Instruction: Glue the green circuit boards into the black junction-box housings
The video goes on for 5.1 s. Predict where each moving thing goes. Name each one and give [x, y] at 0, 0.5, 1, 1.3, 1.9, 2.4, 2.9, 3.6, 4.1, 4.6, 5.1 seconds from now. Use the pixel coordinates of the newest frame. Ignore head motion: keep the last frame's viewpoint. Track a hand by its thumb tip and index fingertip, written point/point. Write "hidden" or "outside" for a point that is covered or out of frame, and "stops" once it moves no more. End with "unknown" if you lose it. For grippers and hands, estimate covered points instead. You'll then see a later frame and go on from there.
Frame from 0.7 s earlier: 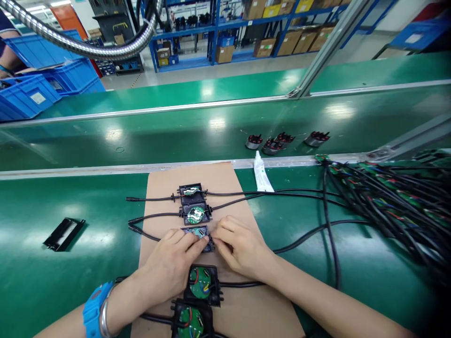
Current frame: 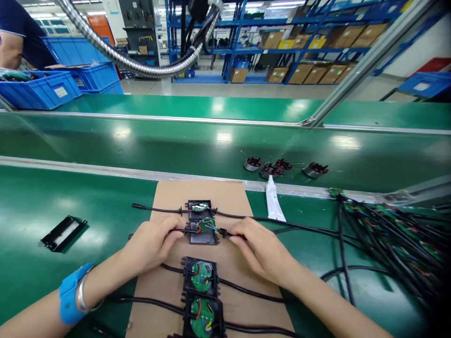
black junction box with board and cables: [203, 230] [202, 231] [200, 231] [199, 230] [197, 232] [202, 231] [200, 234] [201, 234] [201, 235] [202, 235] [196, 247]
left hand: [177, 230]/[180, 232] [185, 228]/[188, 230] [184, 230]/[187, 232] [187, 223]/[183, 236] [180, 230]/[178, 234] [180, 242]/[195, 232] [190, 245]/[197, 247] [187, 250]/[208, 239] [185, 255]/[206, 239] [186, 254]/[207, 239] [174, 210]/[177, 206]
right hand: [235, 237]/[229, 238] [222, 240]/[216, 241] [214, 241]/[205, 237] [212, 241]/[207, 240] [210, 242]/[204, 239] [214, 243]/[206, 242] [220, 248]/[219, 255] [221, 240]/[222, 251] [217, 238]/[217, 244] [218, 236]/[210, 238] [216, 214]/[214, 209]

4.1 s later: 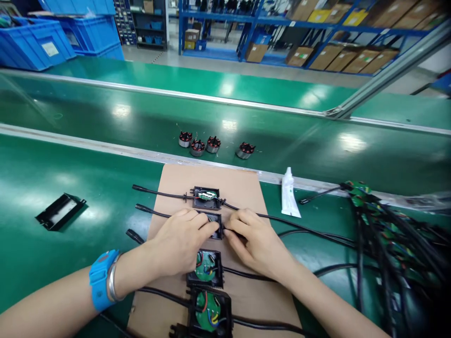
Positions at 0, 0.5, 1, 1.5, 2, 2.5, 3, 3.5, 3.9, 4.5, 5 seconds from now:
black junction box with board and cables: [206, 197] [206, 197] [206, 197] [208, 198] [205, 195] [206, 212] [208, 212] [210, 215] stops
black junction box with board and cables: [211, 225] [212, 226] [206, 239] stops
left hand: [193, 244]/[216, 229] [193, 243]/[217, 229] [182, 197]/[186, 193] [196, 193]/[192, 193] [189, 194]/[193, 191] [191, 206]/[189, 214] [191, 208]/[184, 208] [184, 225]/[200, 209] [201, 225]/[207, 224] [196, 226]/[211, 220] [200, 226]/[217, 216]
right hand: [230, 230]/[228, 236] [230, 228]/[220, 229] [229, 205]/[226, 199] [223, 198]/[220, 202] [218, 200]/[206, 195] [219, 224]/[205, 213] [221, 222]/[208, 214] [223, 227]/[208, 214] [233, 226]/[228, 228] [230, 219]/[229, 227] [229, 218]/[227, 216]

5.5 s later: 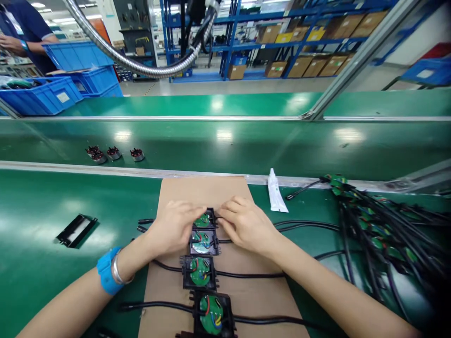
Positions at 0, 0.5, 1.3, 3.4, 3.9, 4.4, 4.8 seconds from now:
black junction box with board and cables: [204, 219] [191, 218] [200, 220] [180, 136] [172, 143] hidden hidden
black junction box with board and cables: [203, 242] [203, 242] [198, 283] [185, 163] [172, 157] hidden hidden
black junction box with board and cables: [199, 272] [199, 272] [229, 246] [187, 146] [177, 149] hidden hidden
black junction box with board and cables: [213, 314] [213, 314] [200, 240] [175, 151] [173, 150] hidden hidden
left hand: [192, 216]/[206, 209] [186, 213]/[187, 217] [155, 288]/[160, 281] [161, 148]/[157, 146] [123, 154]/[121, 144] outside outside
right hand: [221, 217]/[216, 215] [188, 224]/[191, 218] [267, 301]/[265, 298] [298, 121]/[304, 115] [233, 145]/[233, 142] outside outside

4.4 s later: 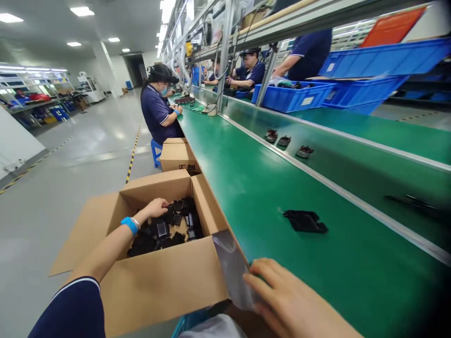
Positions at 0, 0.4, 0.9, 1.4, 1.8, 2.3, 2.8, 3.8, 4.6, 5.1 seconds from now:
black plastic housing: [305, 222] [305, 222] [305, 222] [305, 222] [305, 222] [305, 222] [305, 222] [305, 222] [328, 224] outside
black plastic housing: hidden hidden hidden [162, 188] [258, 219] outside outside outside outside outside
black plastic housing: hidden hidden hidden hidden [234, 229] outside outside outside outside outside
black plastic housing: hidden hidden hidden hidden [357, 311] outside outside outside outside outside
left hand: [169, 207]/[169, 202] [170, 217]/[169, 212] [165, 201]/[164, 199] [166, 187]/[167, 189] [264, 232]/[270, 215] outside outside outside [346, 241]/[349, 220] outside
right hand: [259, 302]/[252, 298] [188, 233]/[190, 231] unknown

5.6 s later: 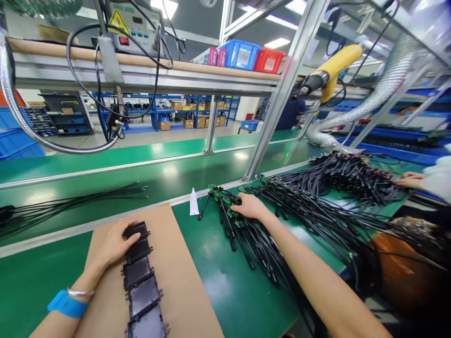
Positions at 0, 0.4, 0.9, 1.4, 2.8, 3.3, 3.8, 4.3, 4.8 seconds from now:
round green circuit board with cables: hidden hidden hidden hidden [145, 266] [140, 244] [136, 229] stops
round green circuit board with cables: hidden hidden hidden hidden [150, 294] [145, 283] [145, 283] [141, 285] [139, 247]
round green circuit board with cables: hidden hidden hidden hidden [142, 337] [139, 309] stops
bunch of cabled green circuit boards: [236, 207] [230, 216] hidden [72, 270] [141, 319] hidden hidden hidden hidden
left hand: [139, 232]/[137, 223] [218, 229]/[214, 184] unknown
right hand: [231, 200]/[236, 199] [241, 229]/[244, 225] outside/[206, 263] [165, 190]/[195, 211] [225, 237]/[211, 220] [145, 251]/[145, 246] [157, 222]/[155, 227] [147, 286]/[147, 281] [151, 240]/[147, 239]

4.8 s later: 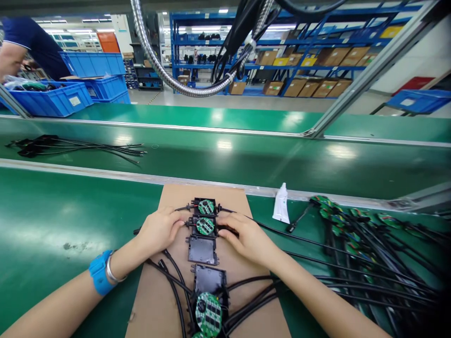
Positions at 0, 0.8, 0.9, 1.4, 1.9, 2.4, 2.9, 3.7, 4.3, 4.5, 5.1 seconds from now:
black plastic housing: [210, 281] [210, 281] [210, 281] [210, 281] [210, 281] [210, 281] [210, 281] [210, 281] [210, 281] [200, 280] [199, 281]
round green circuit board with cables: [209, 314] [208, 256] [207, 247] [201, 252] stops
round green circuit board with cables: outside outside outside outside outside outside [233, 333] [205, 286] [200, 288] [198, 278] [198, 284]
left hand: [182, 220]/[181, 224] [186, 249]/[187, 253] [186, 244]/[186, 248] [177, 247]/[172, 253] [180, 245]/[176, 248] outside/[193, 319] [201, 313]/[200, 308] [174, 269]/[175, 272] [168, 284]/[166, 291] [167, 270]/[166, 273] [156, 322]/[158, 332]
right hand: [222, 228]/[216, 223] [233, 274]/[223, 262] [233, 261]/[222, 253] [228, 251]/[216, 248] [227, 249]/[217, 248] outside [234, 333]/outside [232, 295]/[224, 282] [224, 287]/[213, 271] [224, 285]/[215, 268] outside

